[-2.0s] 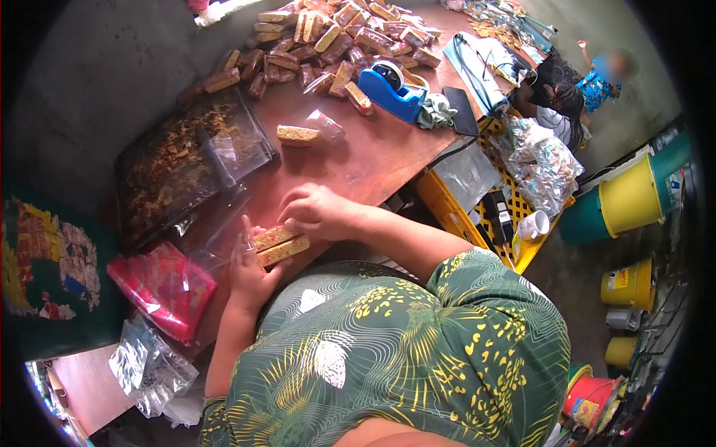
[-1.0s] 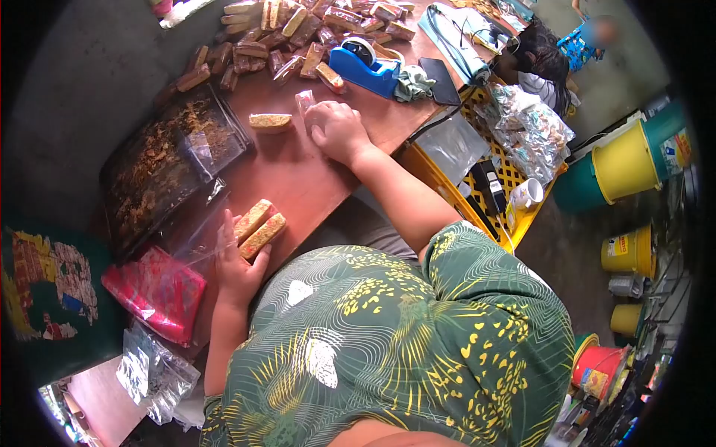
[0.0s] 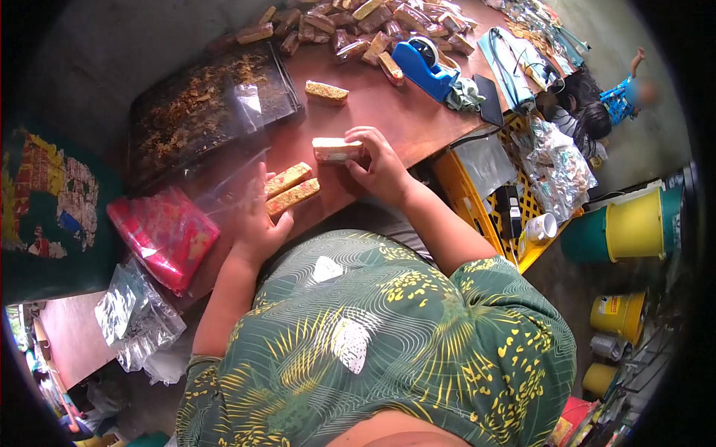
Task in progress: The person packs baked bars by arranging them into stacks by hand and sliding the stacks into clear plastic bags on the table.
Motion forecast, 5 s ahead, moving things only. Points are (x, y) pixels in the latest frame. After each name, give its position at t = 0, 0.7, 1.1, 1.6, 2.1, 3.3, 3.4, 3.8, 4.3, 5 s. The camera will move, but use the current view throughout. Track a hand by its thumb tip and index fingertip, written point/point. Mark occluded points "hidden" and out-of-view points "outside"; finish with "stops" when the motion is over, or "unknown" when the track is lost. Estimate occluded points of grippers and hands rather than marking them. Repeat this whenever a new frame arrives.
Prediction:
clear plastic bag: (229, 188) (222, 188) (220, 183) (222, 176) stops
wrapped baked bar: (288, 179) (278, 174) (277, 173) (278, 171) (280, 169) stops
wrapped baked bar: (293, 196) (286, 190) (288, 187) (287, 184) stops
wrapped baked bar: hidden hidden (343, 46) (346, 50) (311, 132) (289, 187) (289, 188) (283, 185) (281, 184) (274, 181)
wrapped baked bar: hidden hidden hidden hidden hidden hidden hidden hidden (331, 55) (325, 74)
wrapped baked bar: (338, 149) (309, 198) (350, 92) (370, 85) (384, 80) stops
left hand: (284, 212)/(262, 161) (277, 214)/(241, 163) (287, 208)/(242, 163) (284, 207)/(248, 157) (283, 207)/(252, 156) (301, 213)/(255, 154) (300, 215)/(254, 156) (298, 216)/(259, 158) stops
right hand: (351, 159)/(348, 137) (328, 204)/(316, 187) (373, 106)/(371, 84) (351, 60)/(339, 43) (317, 143)/(317, 121) (344, 43)/(342, 30) (367, 27)/(366, 16) (368, 20)/(370, 15) (322, 60)/(331, 44) (265, 22)/(259, 16)

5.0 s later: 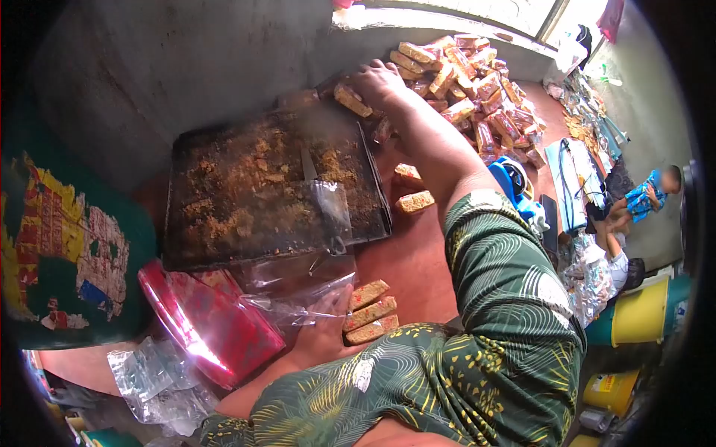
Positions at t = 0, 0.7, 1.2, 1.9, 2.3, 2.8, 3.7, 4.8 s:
clear plastic bag: (302, 291) (305, 294) (304, 290) (309, 311) (317, 310) (339, 275) (396, 249) (405, 296)
wrapped baked bar: (367, 294) (369, 293) (368, 294) (385, 319) (382, 312) (375, 313) (427, 398) (406, 316)
wrapped baked bar: (370, 313) (371, 311) (371, 312) (386, 333) (384, 325) (376, 326) (440, 398) hidden
wrapped baked bar: (373, 330) (376, 334) (373, 336) (385, 357) (387, 346) (383, 345) (467, 408) hidden
wrapped baked bar: (409, 174) (411, 176) (413, 178) (384, 284) (377, 285) (363, 285) (386, 381) hidden
wrapped baked bar: hidden (420, 165) (417, 166) (377, 276) (386, 285) (382, 285) (404, 398) hidden
left hand: (372, 348)/(348, 285) (376, 347)/(345, 287) (375, 349)/(344, 285) (377, 355)/(353, 285) (379, 343)/(367, 278) (361, 298)/(351, 268) (378, 304)/(388, 284) (408, 347)/(432, 312)
right hand: (355, 91)/(349, 80) (434, 178)/(432, 161) (430, 185)/(432, 171) (396, 284)/(390, 269) (387, 349)/(385, 295) (383, 349)/(379, 293) (472, 418)/(407, 370) (406, 336)/(420, 302)

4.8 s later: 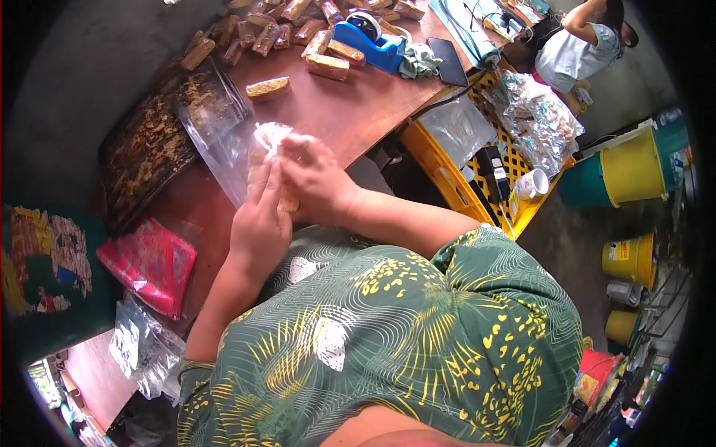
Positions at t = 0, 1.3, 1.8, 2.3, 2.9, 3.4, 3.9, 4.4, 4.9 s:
clear plastic bag: (229, 151) (267, 205) (257, 202) (268, 202) (272, 200) (277, 195) (231, 220) (216, 206) (216, 206)
wrapped baked bar: (266, 179) (224, 208) (212, 202) (222, 192) (229, 190) (232, 182) (194, 211) stops
wrapped baked bar: hidden (223, 227) (218, 222) (223, 207) (231, 209) (230, 197) (194, 227) (199, 229) (199, 229)
wrapped baked bar: hidden (225, 245) (221, 239) (227, 222) (232, 228) (233, 215) (196, 243) (203, 252) (203, 252)
wrapped baked bar: hidden (225, 191) (212, 186) (225, 176) (232, 175) (237, 167) (197, 195) stops
wrapped baked bar: hidden (226, 172) (217, 168) (229, 160) (236, 157) (243, 151) (202, 179) stops
wrapped baked bar: (267, 88) (267, 88) (267, 88) (267, 88) (267, 88) (267, 88) (267, 88) (271, 98) (326, 62)
left hand: (270, 206)/(269, 158) (270, 235)/(277, 199) (206, 239)/(190, 216) (205, 241)/(202, 237) (211, 248)/(207, 246) (218, 226)/(227, 228) (182, 254)/(186, 246) (237, 279)/(258, 260) (300, 166)/(295, 145)
right hand: (281, 201)/(272, 160) (256, 227)/(246, 218) (238, 234)/(226, 217) (257, 247)/(252, 230) (261, 230)/(258, 217) (261, 231)/(259, 217) (266, 261)/(237, 255) (280, 107)/(278, 90) (330, 87)/(333, 69)

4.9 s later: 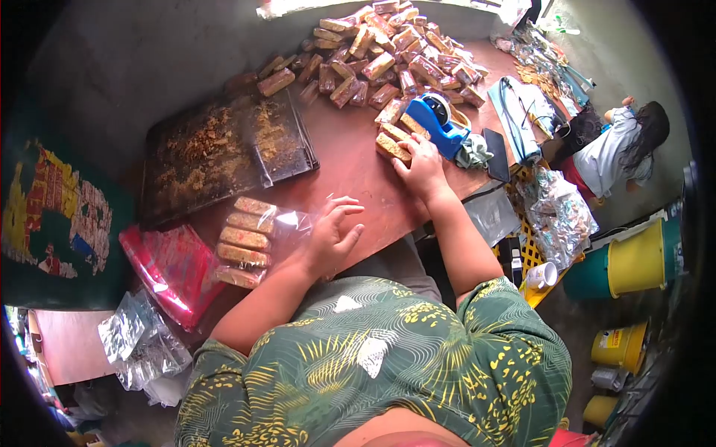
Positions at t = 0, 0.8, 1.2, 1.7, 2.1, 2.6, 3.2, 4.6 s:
wrapped baked bar: (392, 149) (356, 220) (358, 223) stops
wrapped baked bar: (398, 135) (349, 192) (363, 190) (352, 204) stops
wrapped baked bar: (415, 126) (415, 126) (415, 126) (401, 118) (350, 156) (307, 142) stops
wrapped baked bar: hidden hidden hidden (341, 91) (341, 91) (334, 99) (335, 140) (378, 146)
left hand: (360, 230)/(360, 210) (354, 234)/(345, 213) (352, 236)/(346, 216) (352, 236)/(340, 203) (352, 239)/(349, 213) stops
right hand: (397, 161)/(403, 144) (345, 185)/(345, 169) (379, 192)/(365, 172) (386, 151)/(385, 134) (370, 149)/(363, 137) (337, 110)/(332, 95) (347, 94)/(349, 88) (364, 133)/(369, 113)

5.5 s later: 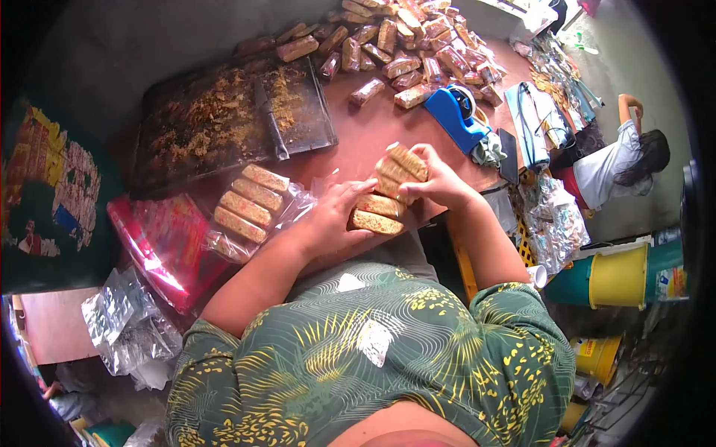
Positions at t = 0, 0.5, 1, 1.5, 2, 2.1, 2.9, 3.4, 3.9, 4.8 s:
clear plastic bag: (266, 212) (266, 212) (266, 212) (266, 212) (277, 218) (277, 220) (262, 233) (264, 238) (282, 231) (289, 228)
wrapped baked bar: (377, 222) (384, 225) (377, 222) (378, 223) (404, 264) (396, 300) (348, 287) (325, 261) (296, 266) (304, 260)
wrapped baked bar: (380, 206) (385, 208) (377, 207) (373, 209) (393, 248) (381, 280) (329, 284) (318, 246) (294, 249) (300, 241)
wrapped baked bar: (388, 187) (403, 201) (391, 207) (386, 231) (380, 348) (364, 390) (283, 396) (286, 307) (267, 296) (279, 274)
wrapped baked bar: (396, 173) (385, 175) (376, 175) (372, 190) (366, 208) (353, 238) (305, 258) (318, 202) (301, 203) (304, 196)
wrapped baked bar: (408, 161) (382, 159) (381, 165) (373, 166) (360, 210) (344, 247) (285, 280) (313, 206) (311, 203) (314, 195)
left hand: (368, 237)/(372, 181) (382, 238)/(372, 165) (374, 234)/(366, 158) (378, 222)/(372, 173) (303, 249)/(300, 245) (305, 256)/(303, 251) (292, 294)/(288, 295) (301, 299)/(297, 300) (342, 308)/(341, 306) outside
right hand: (401, 188)/(408, 153) (405, 169)/(392, 154) (376, 226)/(384, 165) (368, 231)/(375, 171) (407, 288)/(383, 210) (404, 321)/(363, 243) (356, 313)/(307, 256) (326, 272)/(323, 214) (305, 246)/(305, 209) (315, 274)/(314, 204)

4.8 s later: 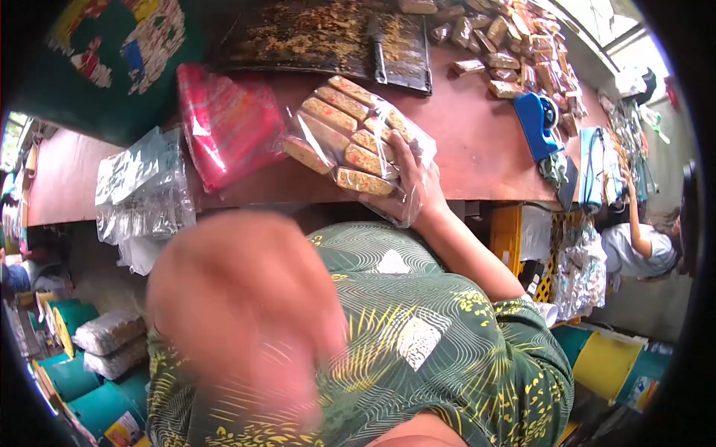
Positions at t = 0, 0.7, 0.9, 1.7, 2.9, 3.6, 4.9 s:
clear plastic bag: (360, 148) (362, 147) (360, 150) (360, 173) (390, 171) stops
wrapped baked bar: (329, 116) (334, 114) (333, 118) (342, 168) (376, 165) (384, 165) (384, 164)
wrapped baked bar: (320, 133) (325, 129) (324, 132) (349, 186) (372, 183) (383, 185) (380, 182)
wrapped baked bar: (308, 154) (315, 145) (314, 146) hidden (372, 203) stops
wrapped baked bar: (341, 103) (347, 101) (346, 105) hidden (379, 147) (384, 146) (386, 146)
wrapped baked bar: (352, 91) (359, 91) (357, 94) hidden (385, 129) (383, 128) (395, 132)
wrapped baked bar: (365, 182) (364, 182) (354, 184) hidden (426, 219) stops
wrapped baked bar: (369, 161) (372, 165) (367, 169) hidden (430, 202) stops
wrapped baked bar: (373, 144) (381, 150) (377, 154) hidden (435, 184) (438, 180) (440, 181)
wrapped baked bar: (381, 130) (390, 136) (388, 142) hidden (436, 165) (436, 162) (444, 163)
wrapped baked bar: (401, 123) (403, 123) (402, 128) hidden (432, 145) hidden (444, 145)
left hand: (299, 396)/(364, 330) (328, 167)/(323, 153) (319, 171)/(300, 143) (344, 128)/(365, 128) (347, 123)/(362, 122) (362, 171)/(362, 165) (384, 116)/(378, 118)
right hand: (368, 202)/(398, 131) (384, 212)/(406, 165) (379, 213)/(393, 194) (430, 240)/(421, 205) (433, 136)/(436, 140) (393, 131)/(396, 125) (449, 137)/(450, 147)

